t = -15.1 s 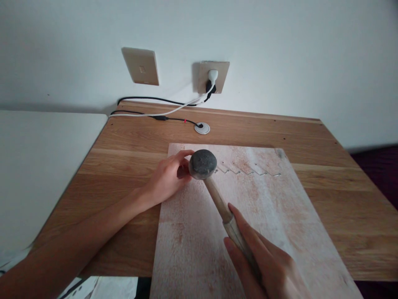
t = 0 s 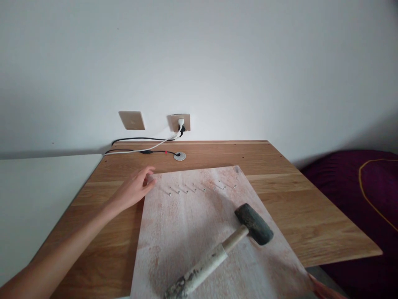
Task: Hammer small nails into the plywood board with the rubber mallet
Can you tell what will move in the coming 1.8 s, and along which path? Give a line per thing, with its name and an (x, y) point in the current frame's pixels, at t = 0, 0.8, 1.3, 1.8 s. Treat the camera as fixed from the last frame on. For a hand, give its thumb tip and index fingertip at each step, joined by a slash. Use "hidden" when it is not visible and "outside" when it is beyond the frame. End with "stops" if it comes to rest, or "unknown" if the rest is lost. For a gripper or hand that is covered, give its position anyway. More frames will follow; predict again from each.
left hand: (156, 178)/(155, 171) (165, 193)/(167, 186) (175, 193)/(179, 199) (171, 193)/(175, 199)

